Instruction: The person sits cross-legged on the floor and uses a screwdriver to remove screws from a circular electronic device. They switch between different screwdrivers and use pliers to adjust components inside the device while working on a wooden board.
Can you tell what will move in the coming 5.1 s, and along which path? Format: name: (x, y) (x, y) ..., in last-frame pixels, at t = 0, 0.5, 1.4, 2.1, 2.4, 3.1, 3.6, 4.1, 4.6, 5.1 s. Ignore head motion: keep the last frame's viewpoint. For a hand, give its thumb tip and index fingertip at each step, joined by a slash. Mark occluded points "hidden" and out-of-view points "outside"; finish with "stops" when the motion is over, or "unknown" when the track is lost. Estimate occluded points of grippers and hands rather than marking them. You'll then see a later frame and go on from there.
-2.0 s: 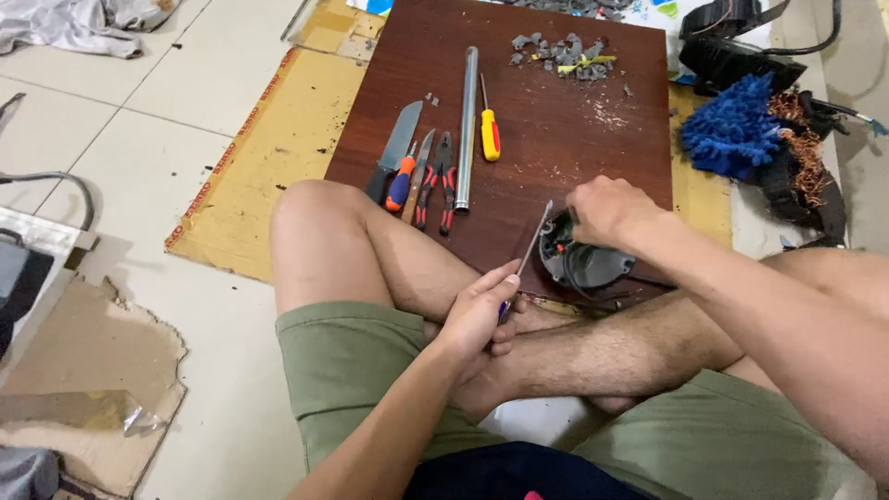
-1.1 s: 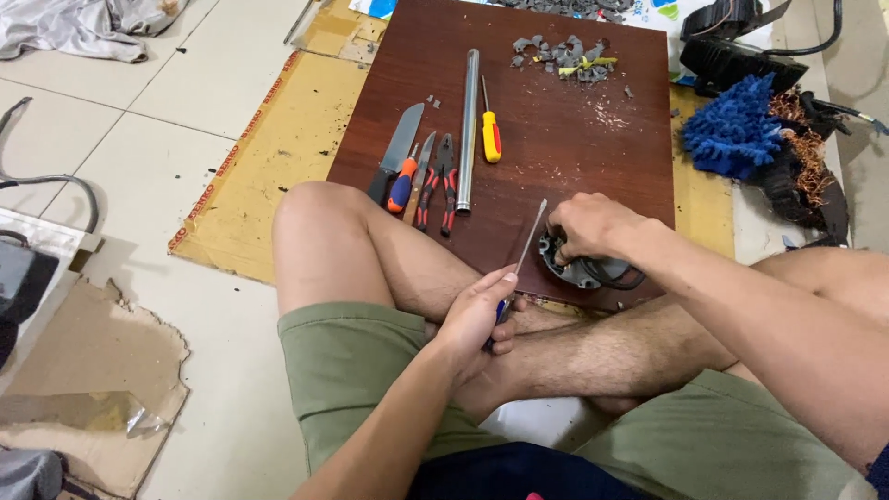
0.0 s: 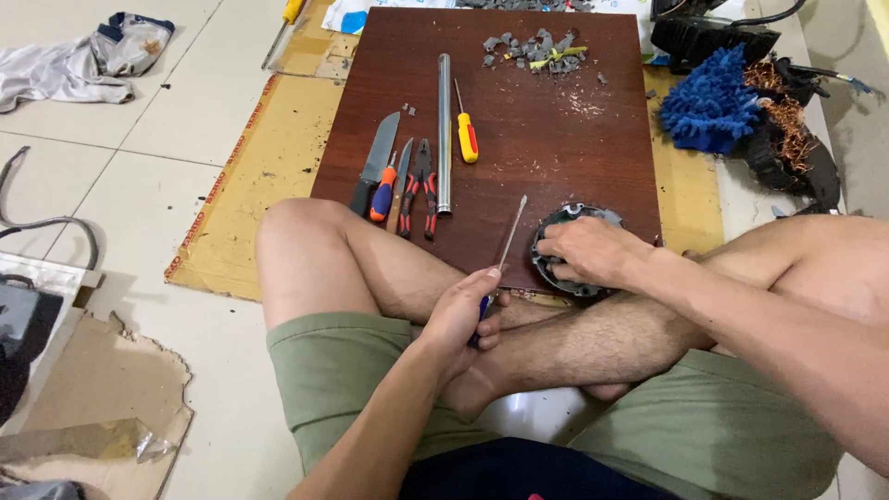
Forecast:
round gray electronic device with circuit board: (578, 253) (590, 248) (589, 261) (591, 248) (591, 243) (598, 230) (595, 231) (595, 233) (591, 236) (589, 239)
long screwdriver with dark blue handle: (500, 267) (479, 272) (459, 268) (491, 279) (498, 295) (492, 203) (514, 189) stops
red and black pliers: (420, 186) (420, 186) (420, 186) (420, 186) (420, 186) (420, 186) (425, 175) (431, 185) (533, 231) (541, 237)
left hand: (493, 272)/(503, 267) (493, 274)/(505, 270) (492, 271)/(504, 268) (527, 305)/(529, 283) (524, 312)/(537, 290) (484, 250)/(479, 239) (426, 206)/(407, 199) (424, 203)/(396, 197) (516, 247)/(504, 244) (530, 245)/(517, 233)
right hand: (554, 269)/(555, 260) (570, 261)/(573, 257) (556, 251)/(550, 242) (576, 259)/(594, 211) (576, 253)/(597, 206) (586, 214)/(625, 203) (584, 216)/(620, 204) (581, 233)/(614, 202) (585, 238)/(612, 199) (583, 243)/(607, 195)

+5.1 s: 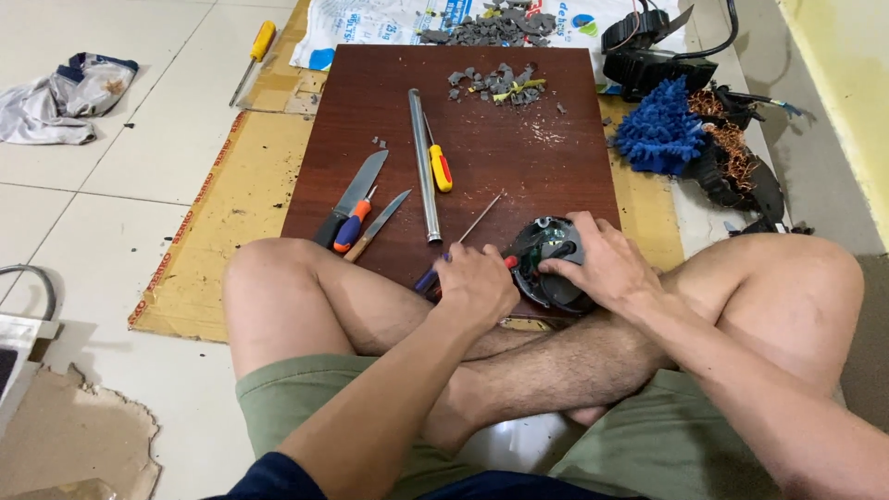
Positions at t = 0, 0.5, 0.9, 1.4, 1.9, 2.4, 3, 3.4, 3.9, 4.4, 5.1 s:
round gray electronic device with circuit board: (551, 264) (552, 250) (541, 251) (545, 254) (545, 254) (550, 260) (546, 278) stops
red and black pliers: (506, 262) (499, 289) (481, 279) (483, 270) (479, 257) (479, 256) (469, 257) (467, 264) (471, 289) (464, 255) (469, 263)
left hand: (497, 270)/(485, 257) (511, 280)/(524, 286) (492, 291)/(493, 299) (492, 285)/(497, 291) (475, 275)/(472, 279) (479, 253)/(468, 254) (482, 272)/(468, 258) (484, 270)/(474, 273) (468, 307)/(456, 305) (460, 255)/(458, 256) (472, 267)/(465, 260)
right hand: (547, 266)/(568, 219) (540, 245)/(565, 223) (555, 244)/(548, 219) (623, 191)/(607, 200) (717, 150)/(716, 160) (550, 238)/(552, 222) (552, 242)/(540, 244) (546, 241)/(539, 245) (536, 246)/(529, 257) (555, 237)/(548, 244) (552, 237)/(545, 252)

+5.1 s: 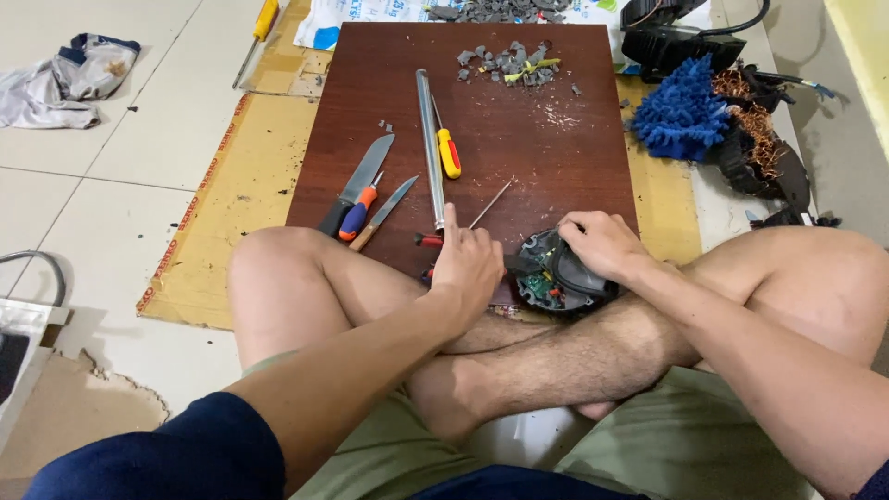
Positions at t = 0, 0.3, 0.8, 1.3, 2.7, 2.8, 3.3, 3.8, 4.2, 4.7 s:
red and black pliers: (479, 254) (474, 245) (467, 268) (461, 279) (493, 311) (495, 313) (503, 302) (503, 304) (485, 294) (457, 248)
left hand: (482, 257)/(475, 251) (490, 250)/(483, 256) (447, 281)/(441, 271) (480, 277)/(474, 276) (507, 292)/(501, 298) (523, 314)/(515, 320) (529, 289)/(525, 310) (532, 290)/(528, 297) (498, 285)/(515, 299) (473, 251)/(472, 257)
right hand: (565, 226)/(558, 242) (561, 225)/(556, 236) (561, 225)/(554, 236) (560, 233)/(551, 245) (566, 228)/(560, 242) (576, 222)/(572, 238) (565, 237)/(559, 218) (559, 230)/(559, 228) (785, 136)/(751, 139) (572, 200)/(604, 216)

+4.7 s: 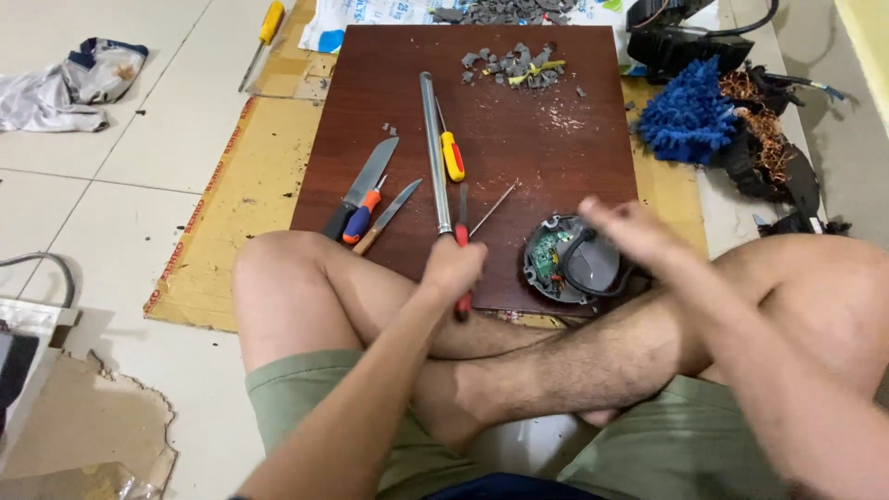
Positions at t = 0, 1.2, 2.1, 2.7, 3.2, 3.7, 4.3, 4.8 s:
round gray electronic device with circuit board: (572, 258) (579, 247) (585, 206) (569, 242) (579, 248) (589, 259) (580, 246) (588, 241)
long screwdriver with dark blue handle: (474, 233) (446, 235) (456, 259) (505, 315) (524, 307) (556, 321) (570, 312) (571, 304)
red and black pliers: (463, 250) (397, 218) stops
left hand: (478, 253)/(477, 259) (455, 238)/(444, 249) (472, 269)/(478, 266) (529, 306)/(550, 296) (539, 295)/(553, 294) (591, 334)/(602, 330) (603, 340)/(592, 332) (604, 324)/(594, 320)
right hand: (579, 203)/(610, 219) (594, 218)/(609, 202) (607, 174)/(617, 167) (562, 177)/(582, 196) (589, 187)/(598, 210) (606, 187)/(596, 225) (595, 195)/(590, 206) (612, 188)/(605, 201)

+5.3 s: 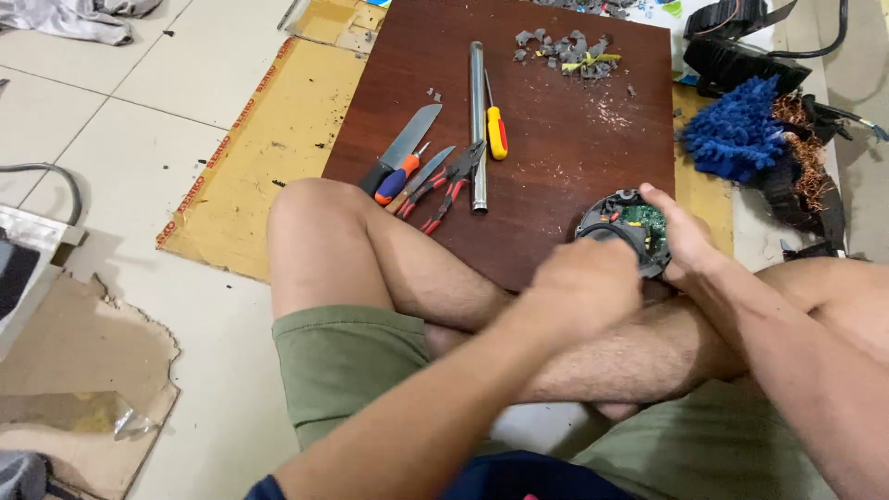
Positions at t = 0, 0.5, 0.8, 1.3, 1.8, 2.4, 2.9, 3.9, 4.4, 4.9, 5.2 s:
round gray electronic device with circuit board: (622, 235) (613, 232) (611, 236) (616, 236) (615, 238) (593, 241) (597, 242) (582, 243) stops
long screwdriver with dark blue handle: (612, 280) (586, 275) (593, 276) (627, 292) (623, 289) (565, 282) (580, 261) (582, 303) (621, 290) (560, 275) (555, 289)
left hand: (616, 282)/(620, 292) (593, 286)/(600, 280) (594, 283)/(608, 284) (623, 325)/(615, 308) (619, 317)/(629, 302) (565, 285)/(585, 290) (566, 262)/(581, 267) (562, 370)/(579, 298) (607, 328)/(604, 334) (555, 294)/(564, 275) (547, 304)/(570, 299)
right hand: (633, 179)/(649, 208) (667, 179)/(648, 202) (649, 162)/(664, 212) (681, 186)/(644, 206) (632, 181)/(638, 209) (630, 173)/(636, 208) (603, 176)/(631, 214) (636, 184)/(611, 218) (627, 164)/(627, 215) (634, 175)/(632, 206) (633, 168)/(608, 202)

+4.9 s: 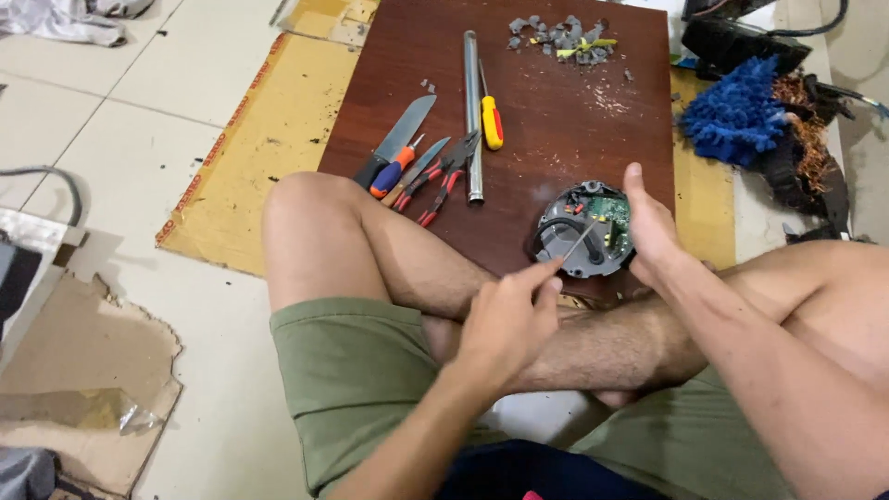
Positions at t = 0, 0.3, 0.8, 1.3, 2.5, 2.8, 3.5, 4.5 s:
round gray electronic device with circuit board: (586, 229) (587, 227) (590, 234) (591, 233) (605, 220) (591, 223) (601, 213) (632, 233)
long screwdriver with dark blue handle: (558, 265) (554, 280) (575, 286) (595, 291) (580, 268) (576, 261) (531, 270) (502, 220)
left hand: (553, 285)/(562, 266) (545, 295)/(569, 289) (575, 268)/(582, 270) (584, 335)/(587, 288) (599, 289)/(606, 300) (569, 276)/(579, 282) (524, 282)/(536, 273) (485, 223)/(479, 214)
right hand: (634, 162)/(634, 195) (632, 155)/(609, 191) (589, 158)/(607, 195) (629, 166)/(633, 194) (668, 151)/(643, 190) (648, 150)/(637, 190) (599, 185)/(616, 185) (619, 214)/(639, 192)

